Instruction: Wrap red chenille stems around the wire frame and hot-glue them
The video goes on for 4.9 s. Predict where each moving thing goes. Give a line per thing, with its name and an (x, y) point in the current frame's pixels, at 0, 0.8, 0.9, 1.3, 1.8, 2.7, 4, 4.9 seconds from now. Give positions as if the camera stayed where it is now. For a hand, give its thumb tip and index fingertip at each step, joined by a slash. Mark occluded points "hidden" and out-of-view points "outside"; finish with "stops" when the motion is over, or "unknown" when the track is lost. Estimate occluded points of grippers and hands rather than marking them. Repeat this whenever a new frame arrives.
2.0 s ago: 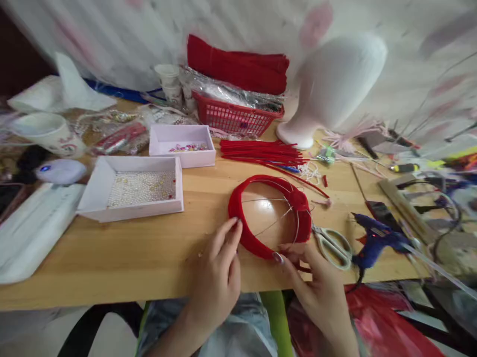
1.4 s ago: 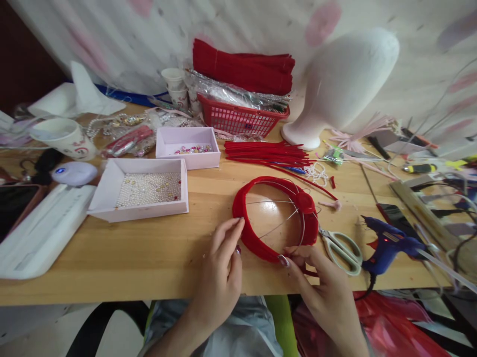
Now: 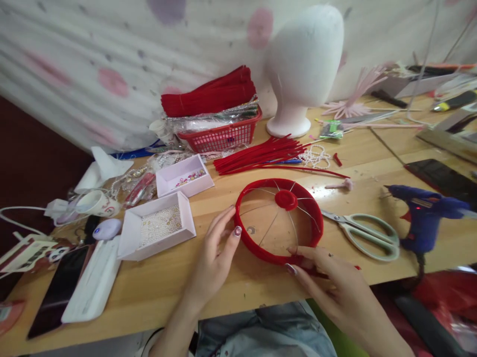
left hand: (237, 228)/(238, 209) (238, 227)/(239, 210) (238, 227)/(239, 210) (237, 226)/(239, 209) (231, 222)/(240, 209) (233, 222)/(238, 207) (242, 222)/(242, 203) (243, 216)/(243, 200)

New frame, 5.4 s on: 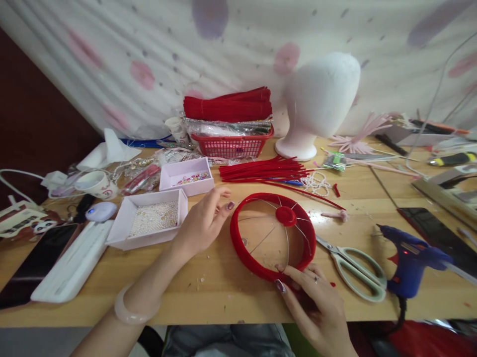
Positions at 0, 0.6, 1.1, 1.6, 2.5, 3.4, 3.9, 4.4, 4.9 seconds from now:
left hand: (231, 202)/(232, 198) (247, 206)/(238, 208) (239, 195)/(235, 204) (240, 203)/(236, 204) (246, 241)/(243, 207) (237, 244)/(242, 207) (243, 247)/(243, 207) (248, 243)/(243, 209) (243, 230)/(252, 206)
right hand: (287, 281)/(280, 270) (284, 283)/(280, 272) (283, 282)/(280, 270) (284, 282)/(282, 265) (287, 278)/(284, 270) (288, 276)/(288, 265) (286, 260)/(330, 234) (280, 219)/(288, 202) (318, 215)/(322, 202)

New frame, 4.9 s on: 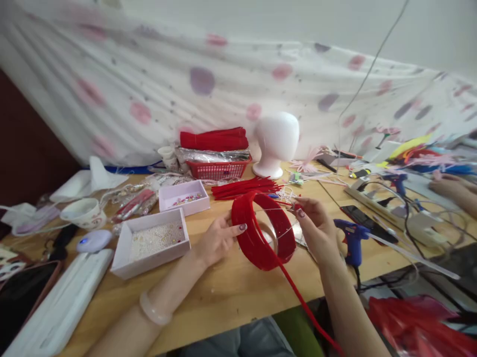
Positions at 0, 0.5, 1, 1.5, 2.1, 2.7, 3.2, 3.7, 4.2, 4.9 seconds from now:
red chenille-wrapped wire frame: (263, 230) (260, 230) (265, 228) (263, 227) (261, 226) (262, 227) (267, 233) (269, 235) (264, 242) (258, 242)
left hand: (250, 227)/(250, 212) (275, 238)/(270, 230) (286, 234)/(272, 226) (282, 231)/(270, 225) (276, 225)/(267, 224) (276, 233)/(270, 225) (282, 242)/(280, 238) (301, 253)/(296, 266) (264, 236)/(266, 226) (259, 233)/(257, 227)
right hand: (295, 210)/(296, 202) (294, 211)/(289, 211) (299, 210)/(292, 214) (297, 209)/(290, 213) (294, 209)/(289, 213) (296, 209)/(290, 208) (291, 236)/(287, 226) (296, 247)/(286, 229) (286, 250)/(279, 239) (281, 252)/(271, 244)

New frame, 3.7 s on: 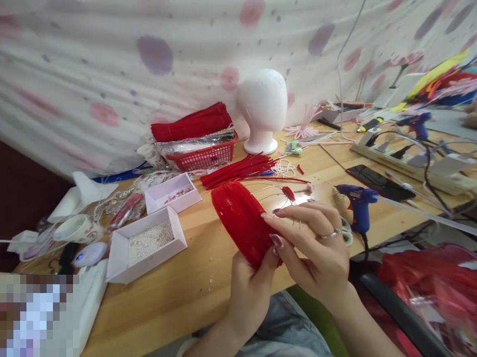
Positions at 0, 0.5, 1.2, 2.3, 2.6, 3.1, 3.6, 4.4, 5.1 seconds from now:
red chenille-wrapped wire frame: (250, 224) (243, 233) (237, 234) (234, 233) (233, 232) (235, 232) (237, 235) (249, 217) (251, 218)
left hand: (284, 240)/(286, 251) (240, 228)/(246, 215) (236, 225)/(238, 217) (234, 222)/(229, 223) (224, 218)/(224, 211) (222, 220)/(232, 221) (225, 233)/(241, 224) (197, 237)/(191, 239) (187, 237)/(187, 248)
right hand: (280, 232)/(263, 217) (271, 237)/(258, 228) (264, 240)/(250, 235) (269, 250)/(250, 231) (272, 245)/(250, 227) (253, 261)/(244, 234) (253, 255)/(253, 237) (266, 223)/(267, 205) (266, 223)/(265, 204)

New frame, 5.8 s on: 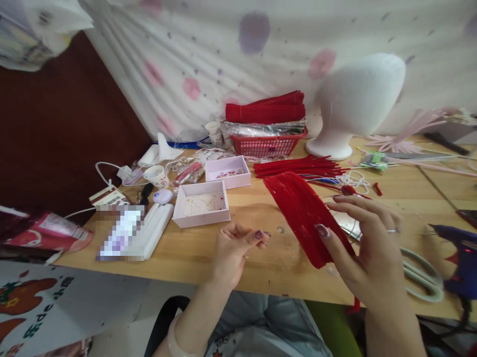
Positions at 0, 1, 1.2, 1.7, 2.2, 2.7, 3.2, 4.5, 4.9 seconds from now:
red chenille-wrapped wire frame: (309, 218) (300, 228) (307, 229) (302, 229) (294, 216) (290, 213) (291, 213) (291, 210) (283, 207)
left hand: (265, 230)/(252, 236) (271, 251)/(265, 246) (277, 253)/(262, 262) (319, 249)/(299, 225) (304, 227)/(292, 218) (303, 225)/(298, 220) (311, 226)/(306, 221) (307, 217)/(304, 213) (291, 209)/(283, 203)
right hand: (320, 225)/(325, 204) (335, 228)/(313, 205) (357, 232)/(312, 203) (332, 240)/(315, 223) (321, 231)/(313, 227) (321, 229)/(311, 224) (324, 230)/(310, 215) (339, 225)/(319, 210) (322, 239)/(324, 222)

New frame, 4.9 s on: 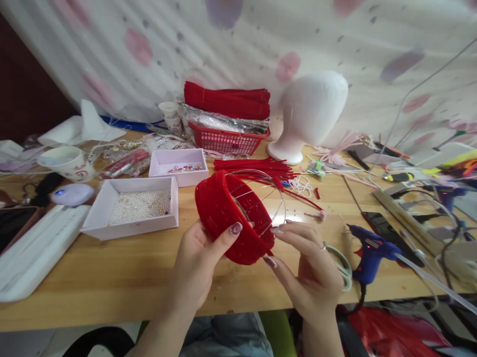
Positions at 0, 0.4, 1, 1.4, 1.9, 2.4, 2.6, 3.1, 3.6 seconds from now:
red chenille-wrapped wire frame: (236, 216) (234, 219) (232, 218) (232, 220) (230, 220) (226, 224) (224, 224) (227, 225) (236, 218)
left hand: (243, 221)/(237, 210) (245, 222)/(238, 216) (230, 209)/(234, 206) (230, 210)/(236, 208) (233, 215)/(224, 205) (224, 217)/(214, 208) (207, 213)/(207, 207) (214, 215)/(219, 210) (202, 211)/(220, 204)
right hand: (272, 252)/(275, 235) (279, 247)/(262, 244) (275, 247)/(255, 245) (274, 248)/(255, 245) (267, 245)/(278, 236) (259, 249)/(261, 244) (256, 249)/(253, 252) (264, 247)/(260, 249) (261, 248)/(255, 244)

